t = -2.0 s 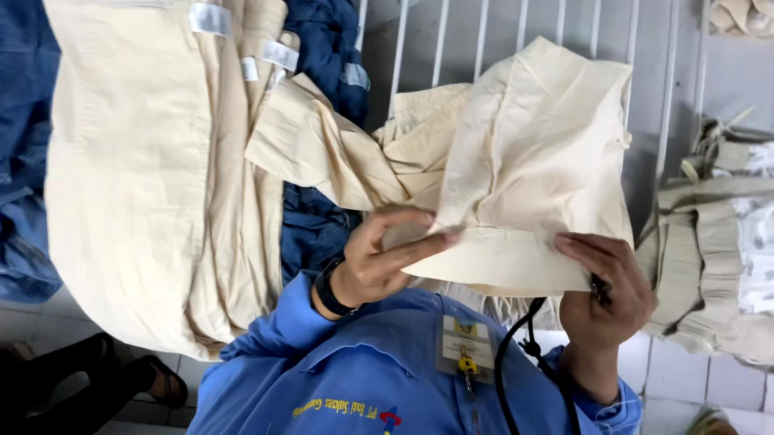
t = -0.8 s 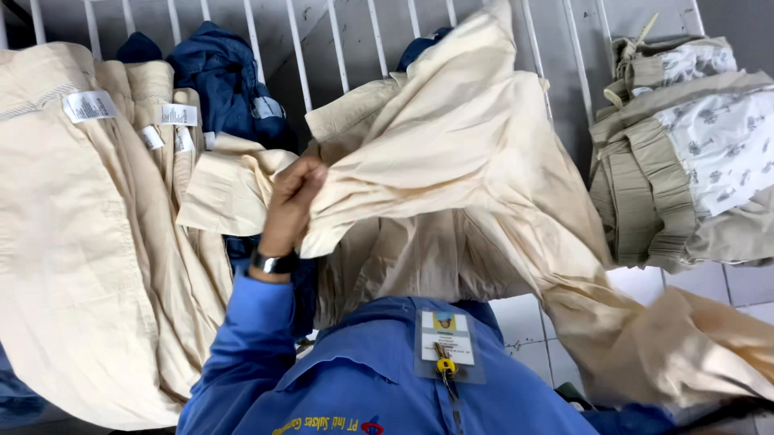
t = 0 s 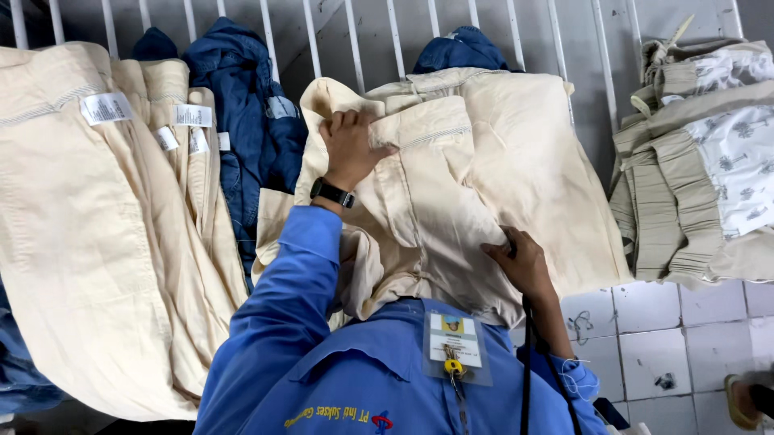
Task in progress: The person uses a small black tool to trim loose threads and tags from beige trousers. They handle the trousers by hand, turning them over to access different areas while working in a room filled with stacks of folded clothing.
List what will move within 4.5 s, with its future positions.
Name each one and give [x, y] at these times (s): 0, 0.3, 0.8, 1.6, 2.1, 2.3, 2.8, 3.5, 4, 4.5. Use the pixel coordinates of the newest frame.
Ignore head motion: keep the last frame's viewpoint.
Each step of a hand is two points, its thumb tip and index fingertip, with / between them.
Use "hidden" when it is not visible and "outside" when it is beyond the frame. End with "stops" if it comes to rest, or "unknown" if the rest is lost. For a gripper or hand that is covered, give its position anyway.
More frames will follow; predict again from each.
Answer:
beige trousers: [405, 217] [393, 215] [389, 238] [381, 268] [364, 280] [367, 284] [369, 284] [372, 269] [420, 267] [422, 237]
black thread snips: [509, 247] [523, 235] [543, 261] [516, 286] [493, 308] [468, 323] [456, 313] [505, 308] [463, 318] [448, 321]
left hand: [394, 156]/[377, 126] [360, 172]/[348, 159] [394, 259]/[394, 263] [418, 324]/[434, 313] [404, 325]/[422, 318] [410, 327]/[431, 322] [415, 329]/[436, 326] [377, 291]/[376, 310] [396, 287]/[400, 302] [383, 271]/[386, 277]
right hand: [484, 253]/[502, 234] [515, 227]/[507, 214] [530, 259]/[542, 211] [453, 338]/[472, 307] [476, 350]/[482, 281] [463, 339]/[477, 306] [459, 323]/[469, 315] [495, 366]/[493, 290] [461, 337]/[472, 311] [452, 308]/[431, 310]

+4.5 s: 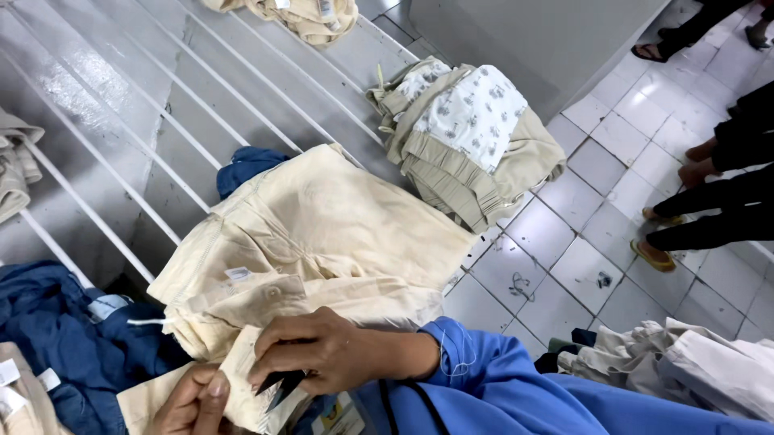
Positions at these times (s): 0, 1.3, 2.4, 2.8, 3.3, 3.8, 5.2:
beige trousers: [254, 332] [203, 370] [204, 376] [206, 375] [227, 373] [214, 385] [228, 367]
black thread snips: [281, 387] [293, 381] [333, 312] [320, 366] [312, 373] [325, 368] [322, 349]
left hand: [233, 386]/[242, 389] [218, 407]/[232, 410] [229, 416]/outside [227, 410]/outside [243, 408]/[253, 383] [243, 432]/outside [308, 405]/[312, 395]
right hand: [282, 373]/[254, 390] [303, 391]/[296, 372] [299, 327]/[309, 335] [291, 383]/[293, 394] [320, 395]/[298, 355] [329, 390]/[312, 358] [290, 365]/[296, 361]

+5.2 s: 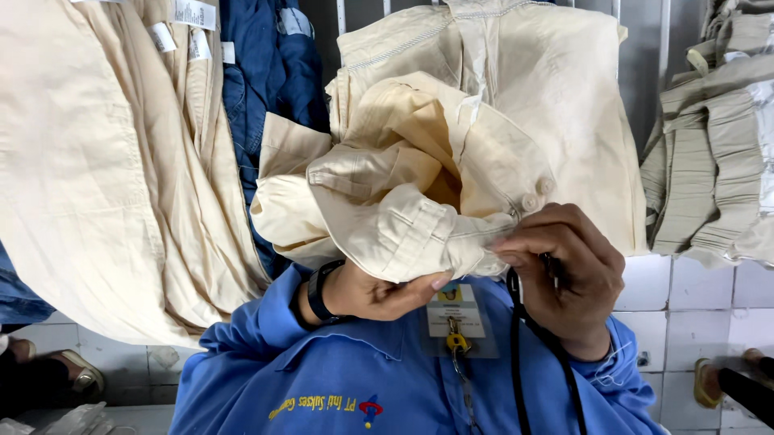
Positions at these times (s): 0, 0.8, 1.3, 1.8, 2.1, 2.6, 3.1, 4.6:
black thread snips: [553, 268] [513, 265] [496, 261] [570, 318] [515, 279] [490, 269] [561, 315] [531, 295]
left hand: [429, 271]/[447, 270] [430, 283]/[437, 275] [434, 285]/[448, 279] [437, 271]/[443, 246] [439, 268]/[446, 245] [447, 272]/[453, 265] [452, 268]/[456, 259] [450, 271]/[456, 271]
right hand: [506, 252]/[503, 250] [503, 281]/[517, 250] [502, 267]/[509, 258] [526, 337]/[521, 292] [503, 292]/[521, 258] [487, 285]/[501, 270] [512, 320]/[512, 295] [476, 308]/[504, 265]

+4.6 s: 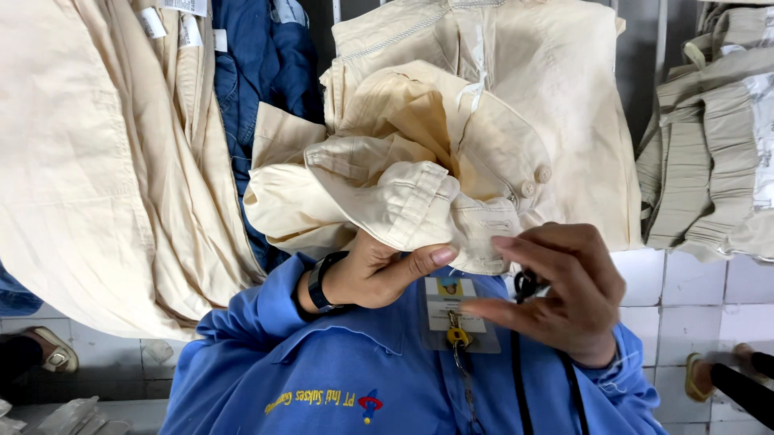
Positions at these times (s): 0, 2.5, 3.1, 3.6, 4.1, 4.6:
beige trousers: [409, 172] outside stops
beige trousers: [532, 79] [535, 18] [484, 115] [481, 120] [484, 139] [473, 143]
black thread snips: [528, 283] outside [698, 101] [757, 189] [682, 164] [611, 209]
right hand: [472, 297]/[501, 253] [752, 29]/[773, 9] [661, 100]/[662, 67] [651, 187]/[659, 190] [626, 149]/[631, 138] [571, 222]/[550, 210]

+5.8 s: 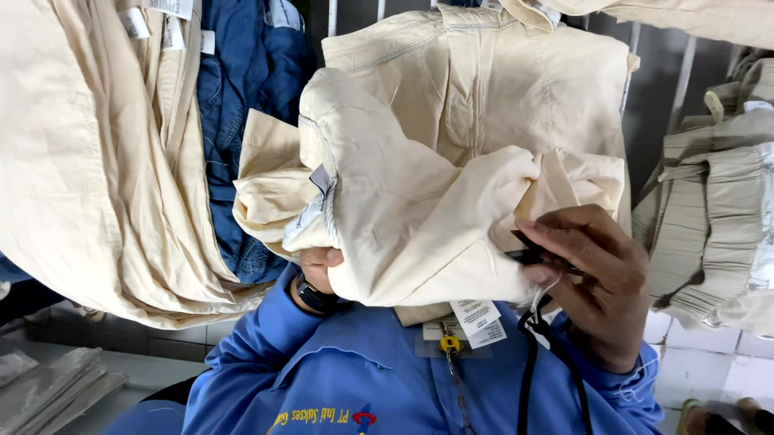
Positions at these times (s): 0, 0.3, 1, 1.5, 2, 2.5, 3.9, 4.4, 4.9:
beige trousers: [423, 211] [421, 212] [425, 200] [421, 217] [413, 230] [417, 227] [415, 215] [448, 199] [499, 183]
black thread snips: [535, 253] [516, 254] [561, 323] [560, 248] [478, 233] [482, 227] [502, 282] [659, 227] [606, 245]
left hand: [346, 264]/[364, 188] [354, 276]/[377, 197] [307, 174]/[396, 164] [287, 211]/[339, 187] [278, 233]/[318, 202] [264, 214]/[350, 195] [368, 245]/[440, 201] [407, 194]/[394, 160] [407, 231]/[414, 223]
right hand: [530, 270]/[529, 227] [513, 280]/[522, 233] [520, 318]/[509, 304] [549, 285]/[536, 222] [479, 255]/[473, 216] [486, 236]/[482, 217] [466, 311]/[496, 247] [625, 178]/[616, 163] outside

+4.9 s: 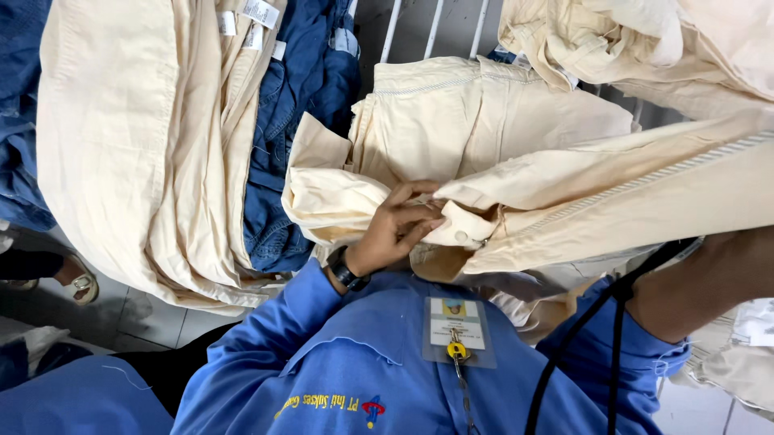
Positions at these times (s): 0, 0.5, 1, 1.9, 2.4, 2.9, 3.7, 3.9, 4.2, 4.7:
beige trousers: [520, 205] [518, 208] [467, 213] [463, 220] [454, 228] [455, 219] [461, 220] [458, 222] [457, 221] [470, 233]
black thread snips: [623, 240] [580, 248] [539, 256] [497, 284] [594, 255] [507, 287] [496, 287] [489, 286] [488, 281] [569, 227]
left hand: [438, 227]/[444, 222] [418, 219]/[413, 230] [434, 234]/[410, 259] [450, 236]/[428, 268] [454, 256]/[455, 251] [460, 275]/[465, 280] [454, 282]/[458, 281] [457, 291]/[462, 290] [450, 271]/[454, 279] [428, 258]/[425, 229]
right hand: outside outside [529, 272]/[554, 234] [496, 290]/[517, 269] [528, 238]/[535, 232] [500, 295]/[525, 266] [496, 303]/[509, 272] [495, 297]/[504, 275] [495, 292]/[509, 278] [514, 227]/[513, 230]

